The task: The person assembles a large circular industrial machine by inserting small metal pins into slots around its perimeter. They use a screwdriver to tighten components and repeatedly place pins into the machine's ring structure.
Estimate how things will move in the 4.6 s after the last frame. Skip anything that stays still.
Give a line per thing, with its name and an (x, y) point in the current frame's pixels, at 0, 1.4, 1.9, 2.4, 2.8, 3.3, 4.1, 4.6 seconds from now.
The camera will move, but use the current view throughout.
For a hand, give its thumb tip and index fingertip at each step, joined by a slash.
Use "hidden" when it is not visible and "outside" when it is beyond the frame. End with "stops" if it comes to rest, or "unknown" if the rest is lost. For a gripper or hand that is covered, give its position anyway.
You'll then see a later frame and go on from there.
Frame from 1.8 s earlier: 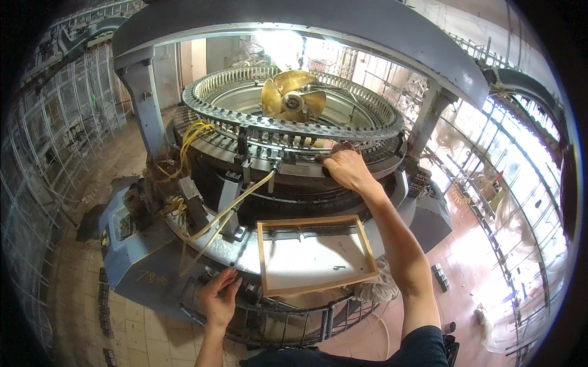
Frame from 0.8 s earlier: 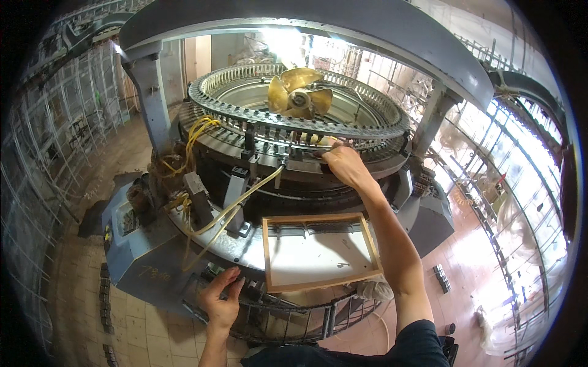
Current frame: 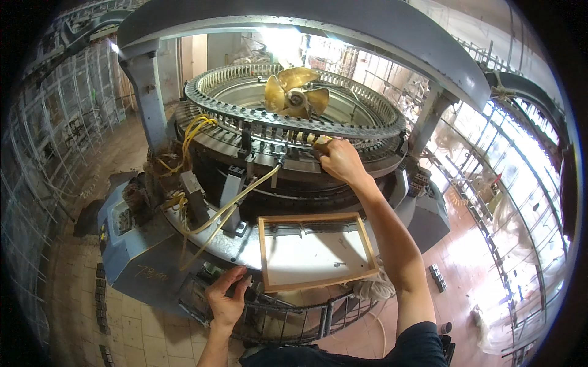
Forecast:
left hand: (246, 280)/(242, 268) (302, 157)/(307, 145) (303, 155)/(308, 144) (302, 151)/(306, 144) (300, 152)/(305, 144) (299, 154)/(306, 144) (299, 152)/(303, 143) (301, 151)/(301, 138)

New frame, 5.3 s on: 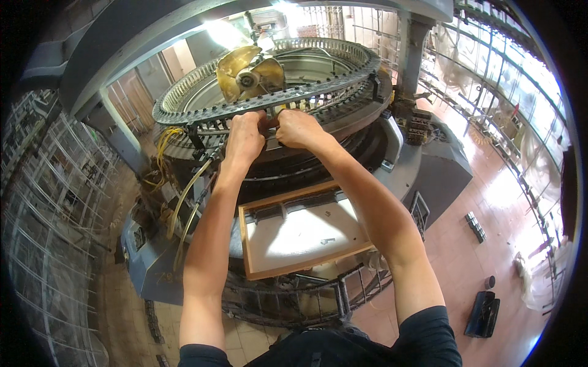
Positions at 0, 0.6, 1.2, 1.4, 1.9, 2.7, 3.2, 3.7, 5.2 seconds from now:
right hand: (283, 130)/(281, 128) (281, 131)/(282, 131) (283, 130)/(285, 130) (282, 130)/(284, 130) (284, 131)/(286, 130) (282, 131)/(284, 131) (283, 130)/(284, 130) (425, 188)/(424, 175) (435, 198)/(442, 180)

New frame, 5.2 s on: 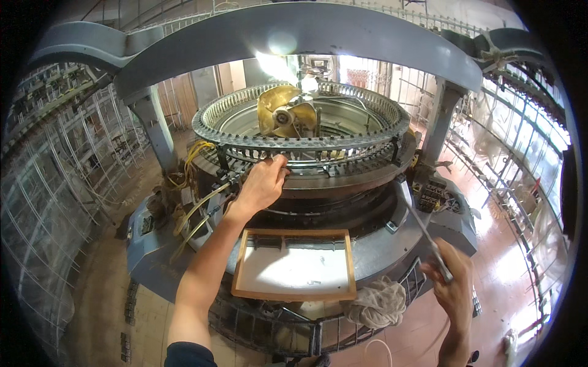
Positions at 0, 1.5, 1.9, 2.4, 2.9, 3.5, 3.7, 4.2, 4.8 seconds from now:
metal air blow gun with hose: (435, 252) (331, 175) (364, 219) (334, 202) (337, 204) (376, 225) (434, 265) (403, 321) (446, 298)
right hand: (421, 266)/(434, 250) (326, 190)/(341, 185) (359, 231)/(365, 226) (332, 218)/(346, 216) (334, 219)/(347, 218) (372, 238)/(376, 223) (427, 271)/(429, 254) (399, 317)/(400, 315) (447, 299)/(445, 292)

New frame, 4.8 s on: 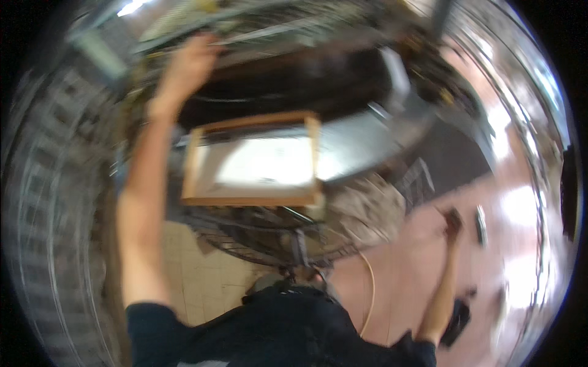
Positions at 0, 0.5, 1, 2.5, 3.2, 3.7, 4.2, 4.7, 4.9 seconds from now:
metal air blow gun with hose: (452, 218) (423, 227) (445, 316) (331, 300) (434, 284) hidden hidden hidden hidden
left hand: (211, 54)/(219, 46) (184, 48)/(188, 40) (176, 49)/(182, 39) (297, 217)/(296, 195) (286, 211)/(289, 189) (304, 227)/(312, 205) (251, 264)/(260, 248) (185, 153)/(182, 141) (188, 152)/(187, 141)
right hand: (453, 219)/(452, 209) (417, 223)/(419, 221) (438, 313)/(439, 313) (331, 301)/(328, 293) (435, 295)/(438, 288) (397, 216)/(403, 211) (374, 149)/(375, 140) (239, 58)/(253, 57) (245, 57)/(259, 59)

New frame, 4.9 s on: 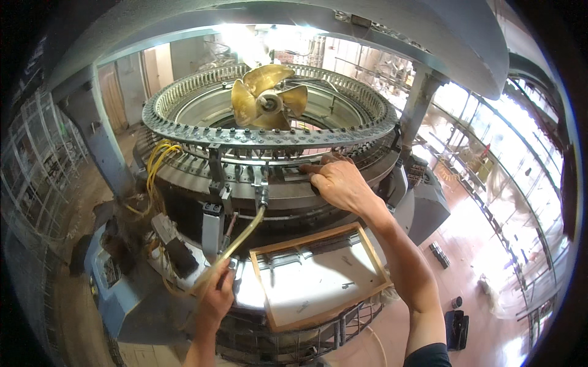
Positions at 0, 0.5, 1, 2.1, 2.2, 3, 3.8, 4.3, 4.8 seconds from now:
left hand: (230, 273)/(227, 261) (237, 277)/(235, 270) (239, 278)/(237, 277) (237, 281)/(238, 277) (237, 280)/(238, 276) (236, 277)/(236, 272) (234, 275)/(236, 268) (233, 273)/(234, 271) (232, 273)/(232, 273)
right hand: (317, 177)/(314, 177) (317, 174)/(316, 172) (318, 172)/(322, 170) (316, 167)/(326, 169) (315, 167)/(326, 168) (319, 167)/(331, 165) (323, 176)/(313, 165) stops

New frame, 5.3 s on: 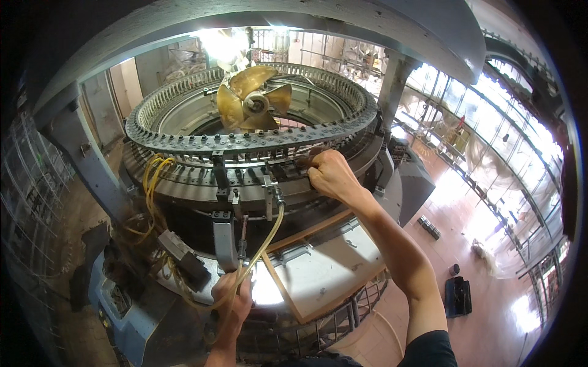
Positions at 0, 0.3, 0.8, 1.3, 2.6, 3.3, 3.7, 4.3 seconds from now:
small metal pin: hidden hidden hidden hidden hidden hidden (314, 198) (355, 323)
left hand: (245, 276)/(246, 274) (246, 275)/(246, 273) (246, 275)/(246, 272) (245, 276)/(246, 273) (246, 274)/(247, 272) (248, 273)/(245, 269) (254, 293)/(252, 284) (351, 328)/(348, 325)
right hand: (312, 169)/(315, 173) (310, 170)/(314, 174) (310, 169)/(315, 174) (309, 171)/(314, 174) (309, 170)/(315, 165) (302, 165)/(304, 159) (327, 221)/(326, 217) (361, 327)/(356, 325)

